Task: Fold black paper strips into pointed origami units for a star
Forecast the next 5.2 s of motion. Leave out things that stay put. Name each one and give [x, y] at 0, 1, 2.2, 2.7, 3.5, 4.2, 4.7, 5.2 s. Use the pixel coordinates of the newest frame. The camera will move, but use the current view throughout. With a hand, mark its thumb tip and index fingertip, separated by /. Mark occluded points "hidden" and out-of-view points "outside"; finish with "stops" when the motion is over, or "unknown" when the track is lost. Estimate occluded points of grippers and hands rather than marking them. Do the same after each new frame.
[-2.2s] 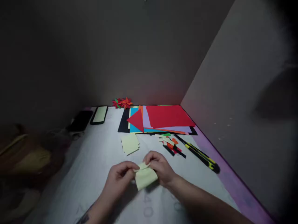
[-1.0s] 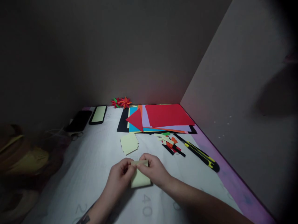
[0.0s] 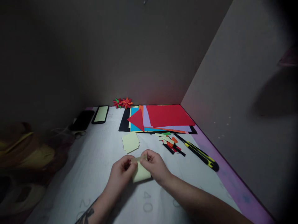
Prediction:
pale yellow paper square: [141, 171] [140, 170] [139, 177] [135, 169] stops
left hand: [138, 163]/[137, 165] [134, 162]/[134, 161] [137, 162]/[136, 169] [130, 156]/[130, 163] [136, 159]/[134, 167] [135, 158]/[135, 164] [136, 158]/[136, 164] [135, 159]/[133, 168]
right hand: [140, 161]/[143, 161] [144, 162]/[144, 159] [141, 165]/[142, 170] [144, 160]/[145, 162] [140, 162]/[144, 166] [143, 164]/[137, 161] stops

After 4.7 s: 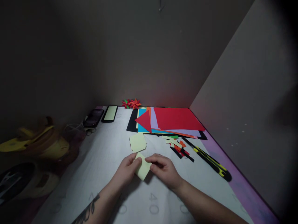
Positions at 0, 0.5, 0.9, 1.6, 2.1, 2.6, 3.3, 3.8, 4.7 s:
pale yellow paper square: [142, 167] [143, 168] [148, 176] [147, 174] [143, 167] [144, 167] [148, 162] [146, 168] [144, 170]
left hand: [144, 158]/[143, 164] [143, 159]/[140, 167] [148, 165]/[144, 174] [145, 163]/[144, 171] [139, 156]/[139, 162] [139, 159]/[135, 168] [141, 160]/[138, 166] [144, 161]/[140, 162] [132, 154]/[131, 160]
right hand: [149, 165]/[145, 161] [150, 165]/[145, 160] [149, 164]/[151, 168] [152, 162]/[153, 165] [152, 162]/[152, 166] [152, 162]/[154, 167] [155, 157]/[158, 163] [151, 161]/[154, 166] [153, 164]/[155, 168]

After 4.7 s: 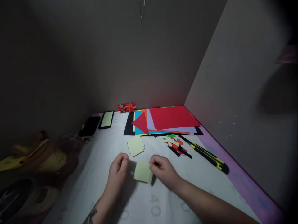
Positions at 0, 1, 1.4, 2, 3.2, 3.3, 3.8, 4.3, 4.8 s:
left hand: [130, 158]/[130, 164] [147, 174]/[143, 162] [141, 166]/[137, 156] [138, 163]/[138, 170] [142, 164]/[140, 166] [142, 163]/[138, 167] [143, 167]/[141, 169] [141, 164]/[140, 170] [137, 164]/[140, 166]
right hand: [151, 166]/[153, 170] [149, 163]/[152, 166] [148, 172]/[154, 175] [148, 170]/[150, 176] [150, 158]/[152, 166] [150, 158]/[151, 165] [148, 167]/[147, 164] [147, 166]/[147, 164] [153, 167]/[149, 168]

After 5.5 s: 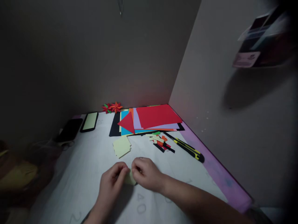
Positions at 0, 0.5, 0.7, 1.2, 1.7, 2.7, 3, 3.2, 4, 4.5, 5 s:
pale yellow paper square: [130, 177] [122, 166] [124, 173] [126, 183] [127, 192] [125, 166] stops
black and yellow utility knife: [188, 148] [186, 148] [186, 148] [151, 157] [143, 171] [154, 155] [154, 155] [153, 157] [151, 159] stops
left hand: [128, 168]/[128, 173] [116, 157]/[115, 157] [122, 160]/[121, 159] [128, 167]/[125, 160] [133, 172]/[129, 168] [124, 173]/[125, 173] [124, 174]/[124, 175] [123, 173]/[124, 175] [122, 173]/[124, 173] [122, 173]/[128, 173] [124, 175]/[130, 171]
right hand: [135, 170]/[134, 173] [181, 142]/[184, 139] [183, 150]/[182, 144] [149, 164]/[143, 155] [133, 176]/[135, 167] [154, 158]/[145, 154] [154, 159]/[145, 154] [153, 160]/[144, 155] [151, 163]/[142, 158] stops

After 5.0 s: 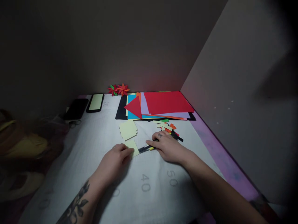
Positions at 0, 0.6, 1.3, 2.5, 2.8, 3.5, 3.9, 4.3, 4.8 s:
pale yellow paper square: [132, 148] [131, 145] [131, 146] [130, 148] [131, 149] [131, 146] [129, 150] [137, 156] [137, 158]
black and yellow utility knife: [156, 144] [154, 138] [157, 140] [146, 161] [171, 121] [194, 132] stops
left hand: [129, 156]/[135, 153] [130, 153]/[134, 154] [130, 153]/[136, 151] [130, 153]/[137, 152] [127, 150]/[131, 147] [134, 157]/[131, 162] [123, 148]/[121, 144] [131, 153]/[133, 157] [135, 156]/[137, 159]
right hand: [157, 146]/[146, 143] [156, 140]/[144, 138] [161, 144]/[146, 141] [150, 164]/[136, 162] [176, 129]/[166, 119] [141, 159]/[136, 162] [158, 133]/[157, 124] [141, 151]/[137, 151] [142, 154]/[140, 158]

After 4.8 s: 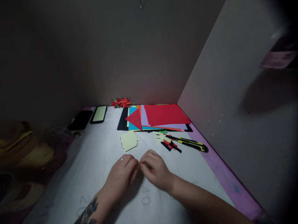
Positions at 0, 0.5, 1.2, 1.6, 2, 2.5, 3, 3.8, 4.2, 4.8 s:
pale yellow paper square: [138, 168] [138, 170] [133, 159] stops
black and yellow utility knife: [189, 143] [189, 143] [182, 141] [164, 151] [159, 154] [157, 157] [155, 158] [156, 163] [155, 165] [143, 181]
left hand: [136, 166]/[137, 170] [130, 164]/[132, 169] [124, 158]/[123, 161] [123, 161]/[128, 163] [127, 162]/[132, 166] [129, 163]/[135, 159] [127, 161]/[135, 157] stops
right hand: [143, 165]/[140, 168] [146, 165]/[145, 171] [190, 147]/[185, 141] [172, 154]/[164, 150] [168, 157]/[160, 154] [163, 160]/[153, 157] [157, 161]/[146, 157] [161, 165]/[149, 161] [159, 168]/[149, 165] [152, 180]/[141, 177]

